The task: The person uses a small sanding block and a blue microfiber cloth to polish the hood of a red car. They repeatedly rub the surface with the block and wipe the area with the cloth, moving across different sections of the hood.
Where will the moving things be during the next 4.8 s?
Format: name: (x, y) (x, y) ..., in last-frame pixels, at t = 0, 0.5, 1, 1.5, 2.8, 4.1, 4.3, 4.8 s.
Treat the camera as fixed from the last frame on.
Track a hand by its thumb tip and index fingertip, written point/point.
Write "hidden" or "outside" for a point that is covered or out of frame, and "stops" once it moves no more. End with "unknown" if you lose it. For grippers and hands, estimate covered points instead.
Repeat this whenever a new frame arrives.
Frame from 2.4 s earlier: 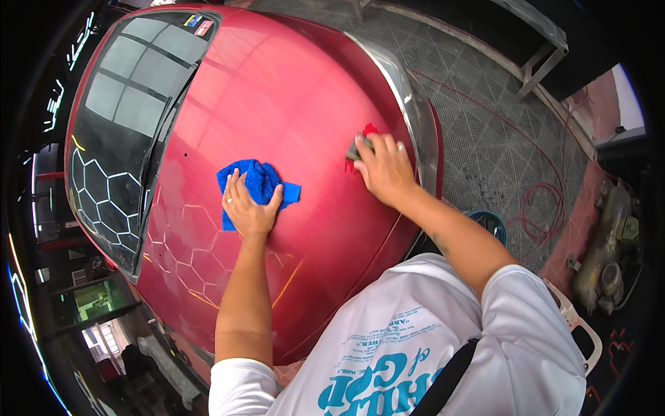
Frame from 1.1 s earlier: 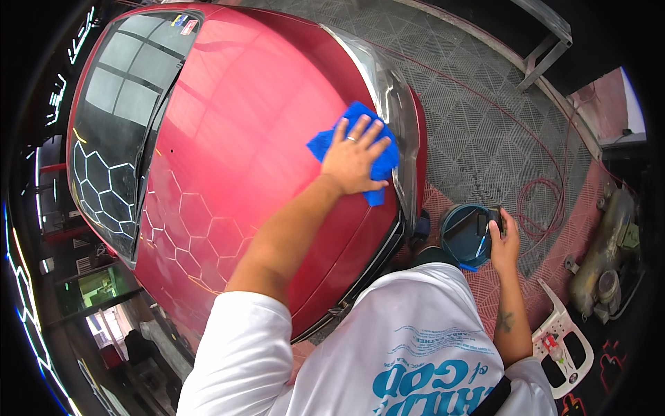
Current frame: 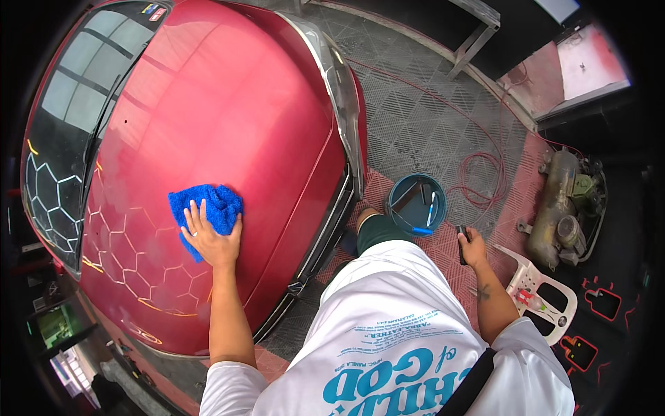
blue microfiber cloth: (206, 215) (207, 214) (208, 214) (205, 214) (285, 96) (178, 61) stops
black and yellow sanding block: (462, 244) (481, 251) (480, 248) (483, 254) (437, 107) (243, 12) (228, 19) (227, 25)
left hand: (237, 215)/(201, 200) (239, 214)/(204, 198) (239, 214)/(204, 198) (239, 213)/(205, 198) (328, 105)/(305, 78) (192, 54)/(174, 57) (191, 48)/(173, 54) (193, 47)/(166, 45)
right hand: (460, 235)/(466, 230) (478, 241)/(485, 236) (478, 238)/(486, 233) (482, 243)/(490, 240) (435, 103)/(437, 103) (248, 19)/(237, 11) (230, 28)/(221, 21) (230, 32)/(221, 26)

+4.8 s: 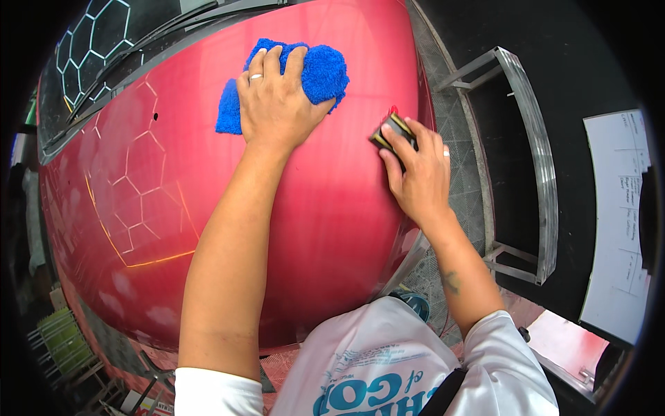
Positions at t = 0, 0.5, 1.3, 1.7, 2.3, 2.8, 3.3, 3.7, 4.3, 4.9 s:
black and yellow sanding block: (393, 134) (393, 124) (394, 144) (395, 119) (392, 138) (395, 117) (388, 136) (394, 125) (389, 133) (381, 159)
right hand: (384, 149)/(386, 125) (384, 149)/(386, 124) (385, 152)/(385, 127) (387, 146)/(387, 122) (384, 146)/(385, 122) (384, 143)/(387, 118) (381, 149)/(382, 124) (385, 147)/(386, 122) (384, 146)/(385, 120) (381, 172)/(380, 142)

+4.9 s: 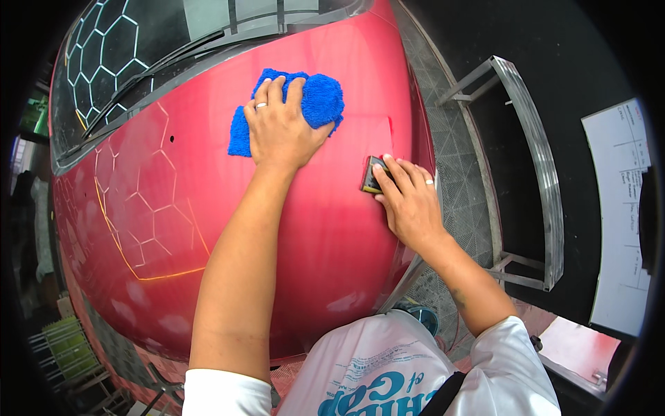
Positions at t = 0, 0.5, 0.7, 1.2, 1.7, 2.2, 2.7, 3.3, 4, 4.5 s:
black and yellow sanding block: (378, 176) (373, 162) (375, 154) (375, 175) (378, 152) (381, 157) (381, 162) (384, 142) (386, 132) (387, 155)
right hand: (379, 188)/(376, 160) (374, 184)/(375, 154) (375, 184)/(379, 155) (374, 184)/(376, 154) (377, 180)/(381, 152) (380, 176)/(384, 148) (382, 174)/(384, 147) (381, 169)/(385, 141) (381, 156)/(381, 130) (381, 164)/(379, 140)

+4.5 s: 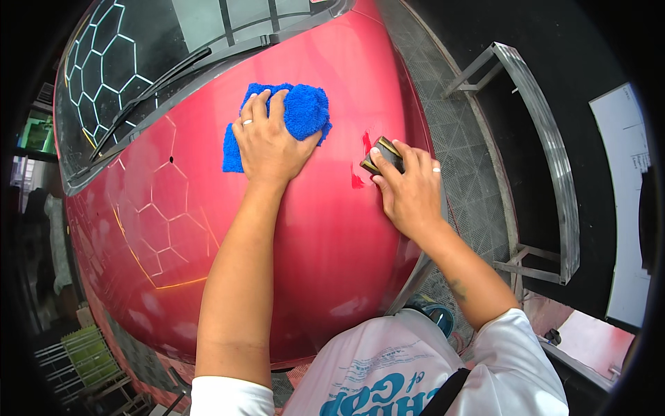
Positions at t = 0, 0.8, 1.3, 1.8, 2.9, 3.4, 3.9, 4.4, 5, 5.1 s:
black and yellow sanding block: (382, 158) (384, 139) (376, 164) (376, 134) (384, 158) (387, 138) (385, 149) (375, 156) (376, 148) (375, 162)

